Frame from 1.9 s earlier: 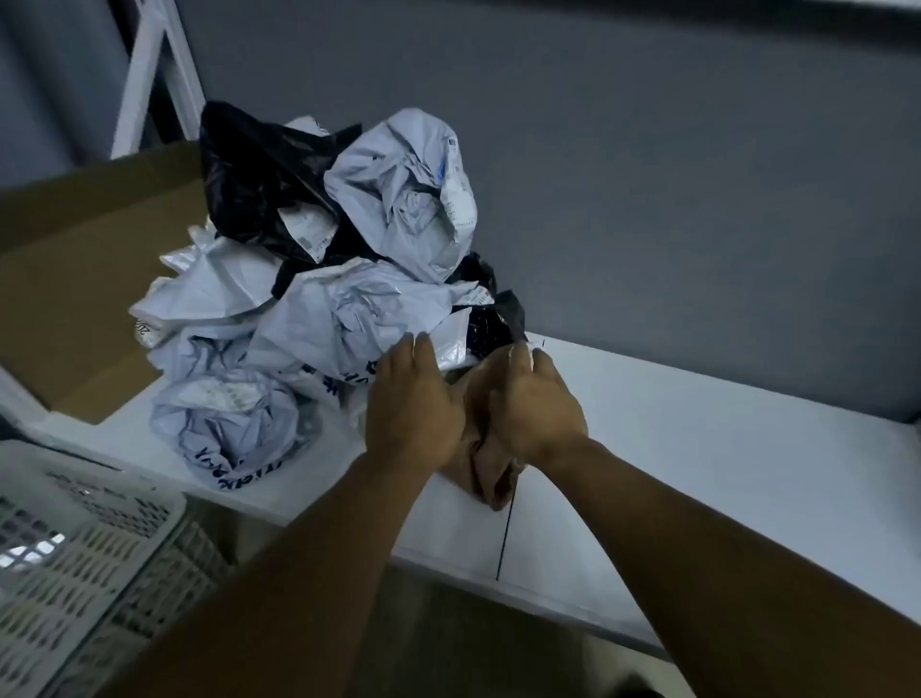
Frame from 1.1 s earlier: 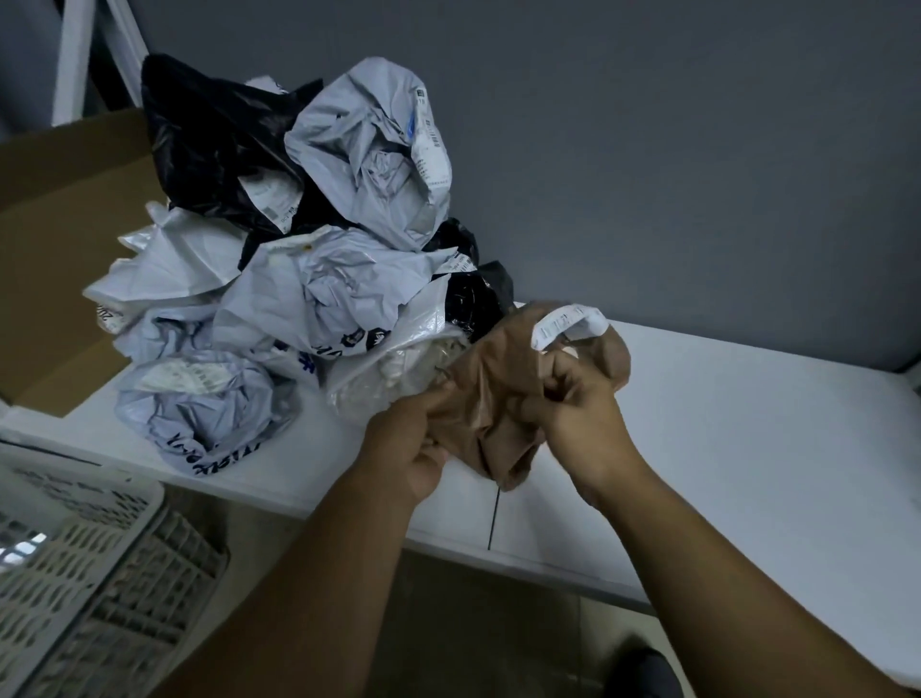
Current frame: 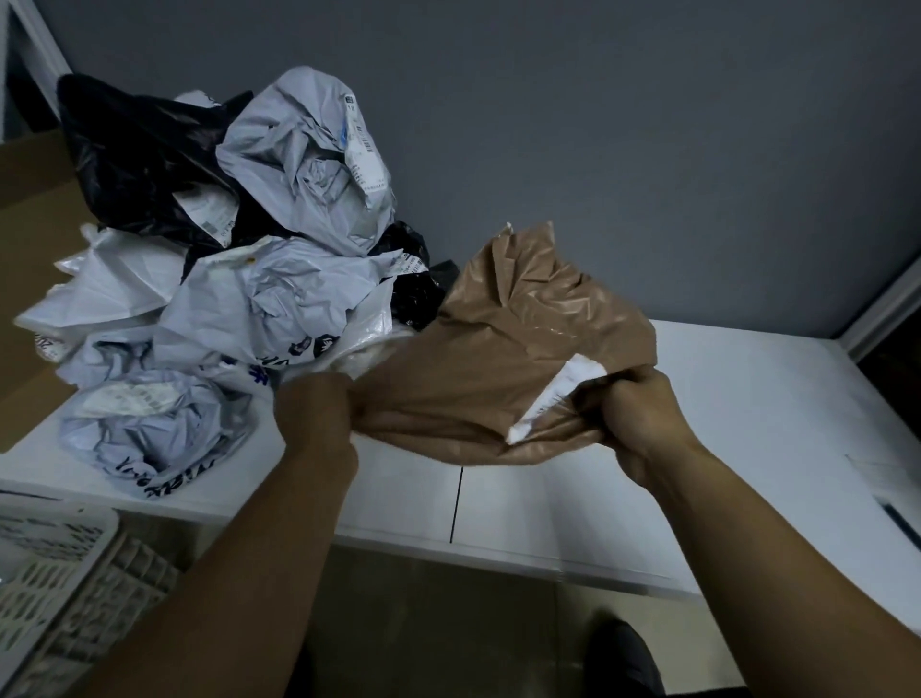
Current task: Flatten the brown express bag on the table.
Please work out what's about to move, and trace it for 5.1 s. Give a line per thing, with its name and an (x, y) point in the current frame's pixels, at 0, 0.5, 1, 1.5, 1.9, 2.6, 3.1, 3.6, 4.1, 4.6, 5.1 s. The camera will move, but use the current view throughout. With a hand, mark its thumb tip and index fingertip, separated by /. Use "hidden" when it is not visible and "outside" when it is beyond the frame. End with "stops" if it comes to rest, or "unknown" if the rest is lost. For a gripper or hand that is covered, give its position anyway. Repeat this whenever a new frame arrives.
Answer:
brown express bag: (507, 360) (469, 432) (512, 444) (545, 485) (580, 463) (580, 460) (617, 440) (596, 431) (586, 453) (604, 457) (604, 442)
left hand: (352, 381)/(350, 369) (341, 358)/(360, 369) (370, 347)/(385, 338) (381, 357)/(375, 357) (421, 392)/(421, 408) (387, 368)/(404, 368) (481, 379)/(469, 396) (563, 444)/(539, 418) (537, 558)/(517, 443) (548, 424)/(528, 379) (575, 418)/(551, 377)
right hand: (587, 402)/(568, 375) (596, 393)/(595, 397) (596, 370)/(596, 398) (613, 377)/(624, 385) (640, 361)/(669, 377) (675, 365)/(705, 403) (716, 388)/(701, 395) (684, 461)/(696, 500) (609, 501)/(627, 460) (610, 426)/(616, 392) (600, 420)/(618, 388)

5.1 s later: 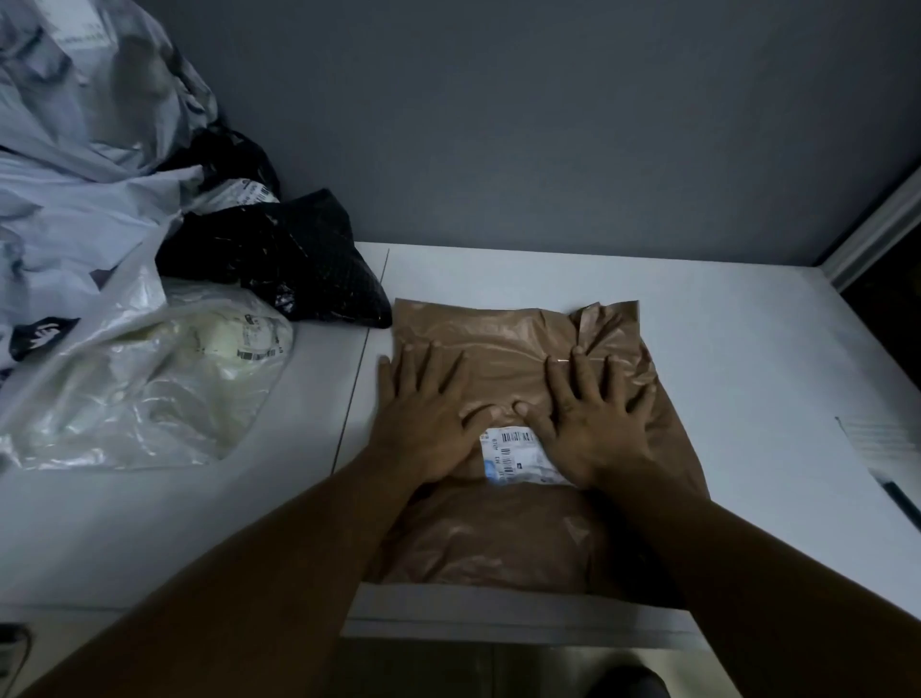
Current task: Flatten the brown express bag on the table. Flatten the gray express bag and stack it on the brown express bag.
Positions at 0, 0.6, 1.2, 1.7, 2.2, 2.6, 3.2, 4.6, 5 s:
brown express bag: (521, 446) (525, 453) (534, 456) (529, 478) (489, 565) stops
gray express bag: (94, 86) (94, 86) (94, 86) (94, 86) (94, 86) (96, 50) outside (361, 321) (399, 319)
left hand: (491, 403)/(463, 346) (520, 461)/(472, 378) (495, 394)/(467, 342) (461, 390)/(423, 330) (98, 353)/(24, 247) outside outside (144, 288)/(252, 268) (226, 292)/(301, 279)
right hand: (527, 402)/(553, 355) (510, 385)/(543, 336) (518, 454)/(560, 388) (498, 427)/(543, 354) (120, 333)/(230, 248) outside/(21, 87) outside (366, 314)/(376, 312) (389, 276)/(388, 274)

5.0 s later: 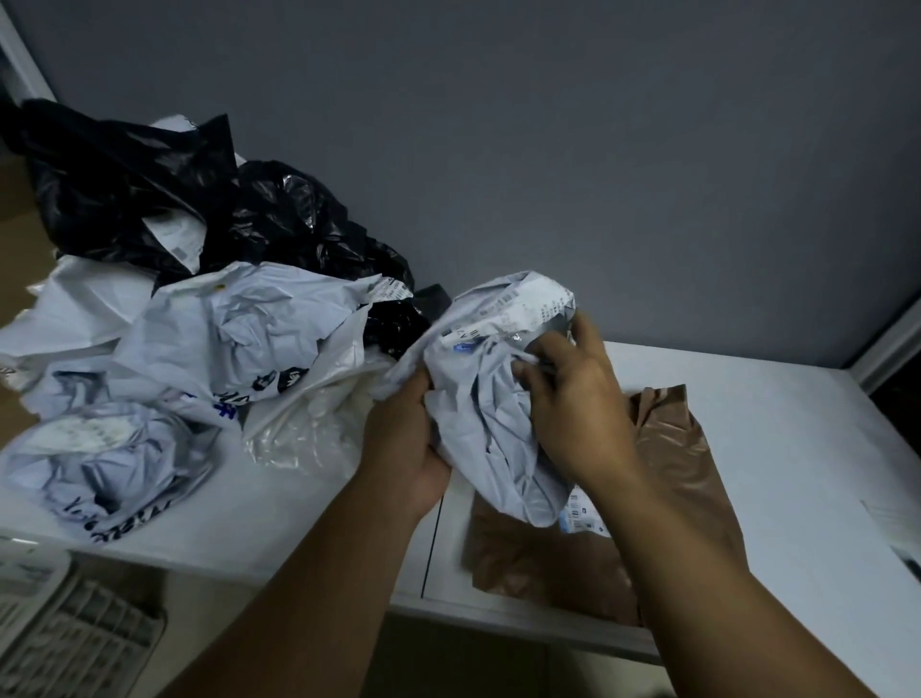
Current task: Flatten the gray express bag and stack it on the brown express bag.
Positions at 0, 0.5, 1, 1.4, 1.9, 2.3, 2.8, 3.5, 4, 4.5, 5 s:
gray express bag: (489, 386) (458, 381) (480, 381) (469, 355) (522, 429) (514, 417) (515, 466) (536, 444) (538, 421) (582, 417) (594, 453)
left hand: (432, 364)/(469, 359) (353, 349)/(374, 351) (371, 350)/(379, 328) (451, 389)/(445, 361) (448, 449)/(479, 370) (419, 410)/(447, 390) (419, 332)/(432, 371) (430, 374)/(442, 388) (421, 345)/(413, 384) (490, 388)/(495, 393) (517, 415)/(506, 435)
right hand: (525, 361)/(523, 360) (619, 372)/(598, 366) (601, 380)/(607, 364) (578, 377)/(587, 380) (632, 330)/(597, 374) (625, 357)/(634, 371) (657, 338)/(653, 357) (697, 340)/(687, 377) (683, 399)/(683, 411) (725, 388)/(717, 411) (697, 501)/(730, 455)

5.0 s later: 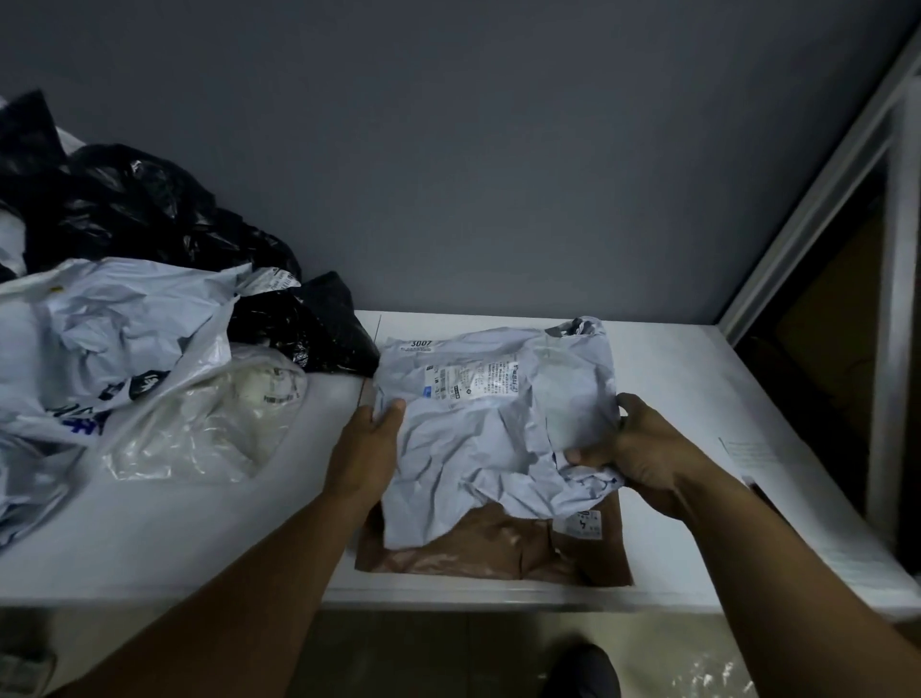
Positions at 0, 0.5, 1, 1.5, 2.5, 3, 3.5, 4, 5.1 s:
gray express bag: (494, 425) (503, 430) (512, 435) (504, 443) (518, 452) (516, 460) (514, 466) stops
left hand: (396, 396)/(394, 417) (390, 428)/(388, 459) (381, 437)/(375, 461) (368, 452)/(367, 467) (410, 457)/(397, 465) (407, 471)/(387, 469) (463, 389)/(452, 357) (475, 396)/(447, 370) (497, 481)/(459, 437)
right hand: (560, 457)/(593, 412) (584, 459)/(588, 444) (620, 488)/(632, 469) (595, 559)/(613, 505) (430, 401)/(447, 362) (417, 418)/(447, 391) (477, 385)/(485, 358) (512, 392)/(534, 374) (527, 485)/(558, 440)

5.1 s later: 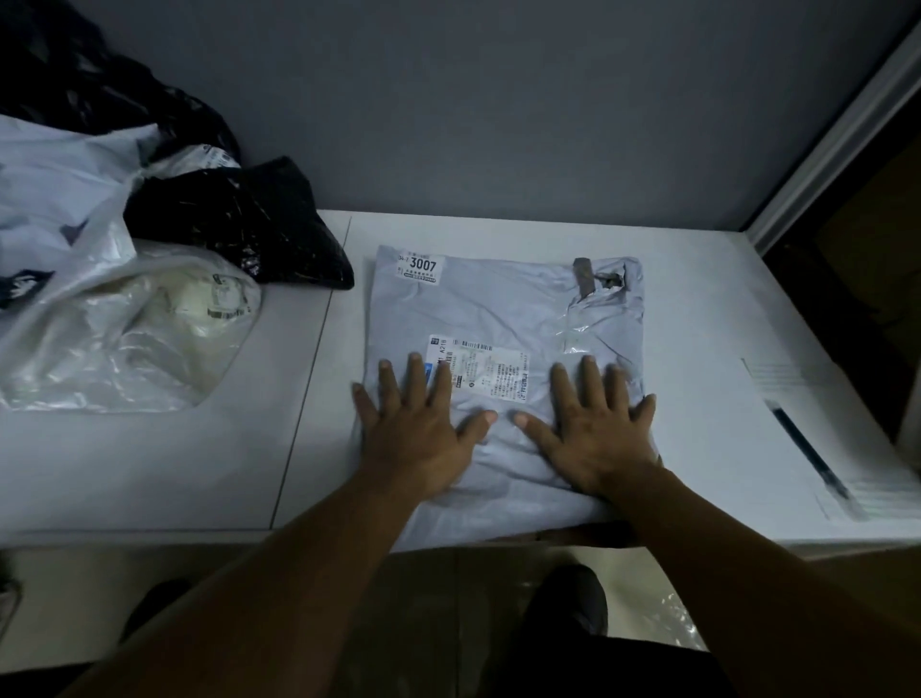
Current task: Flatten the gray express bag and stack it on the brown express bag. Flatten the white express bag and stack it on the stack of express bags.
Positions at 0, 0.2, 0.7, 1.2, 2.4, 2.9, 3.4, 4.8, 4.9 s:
gray express bag: (504, 396) (502, 396) (474, 669) stops
white express bag with black lettering: (60, 194) (60, 194) (60, 194) (65, 226) (151, 78) (350, 144) (295, 138) (311, 272) (307, 281)
left hand: (487, 407)/(442, 357) (491, 412)/(440, 357) (349, 344)/(322, 293) outside outside outside outside unknown
right hand: (521, 411)/(559, 360) (520, 415)/(557, 364) (431, 353)/(478, 320) (84, 266)/(153, 259) outside (131, 108)/(73, 5) (203, 127)/(180, 158) outside outside/(362, 156)

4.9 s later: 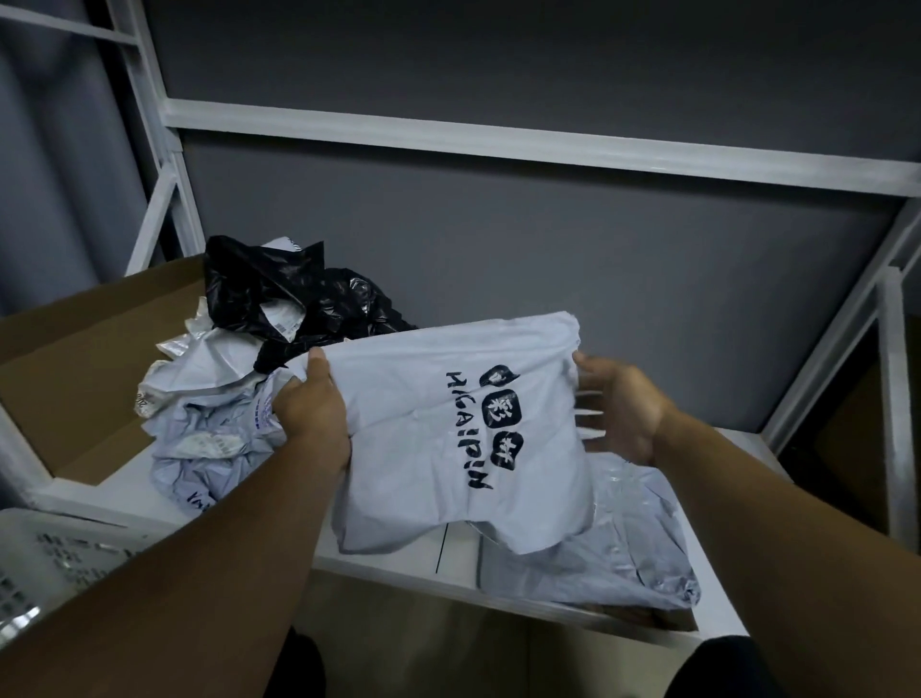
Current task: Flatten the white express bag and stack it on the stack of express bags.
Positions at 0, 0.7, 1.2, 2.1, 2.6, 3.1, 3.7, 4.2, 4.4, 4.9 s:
white express bag with black lettering: (458, 429) (506, 391) (519, 407) (489, 394) (559, 452) (583, 507) (582, 508) (590, 521) (580, 528) (579, 531)
left hand: (312, 346)/(329, 370) (379, 378)/(395, 419) (403, 419)/(387, 438) (443, 397)/(468, 361) (462, 477)/(478, 465) (511, 507)/(500, 524) (506, 482)/(489, 469) (545, 444)/(527, 425) (547, 457)/(522, 436) (552, 458)/(512, 437)
right hand: (567, 366)/(556, 394) (616, 346)/(610, 381) (634, 343)/(639, 376) (555, 392)/(553, 410) (623, 464)/(632, 461) (638, 490)/(643, 510) (647, 486)/(665, 494) (571, 439)/(569, 430) (576, 451)/(580, 444) (582, 467)/(602, 455)

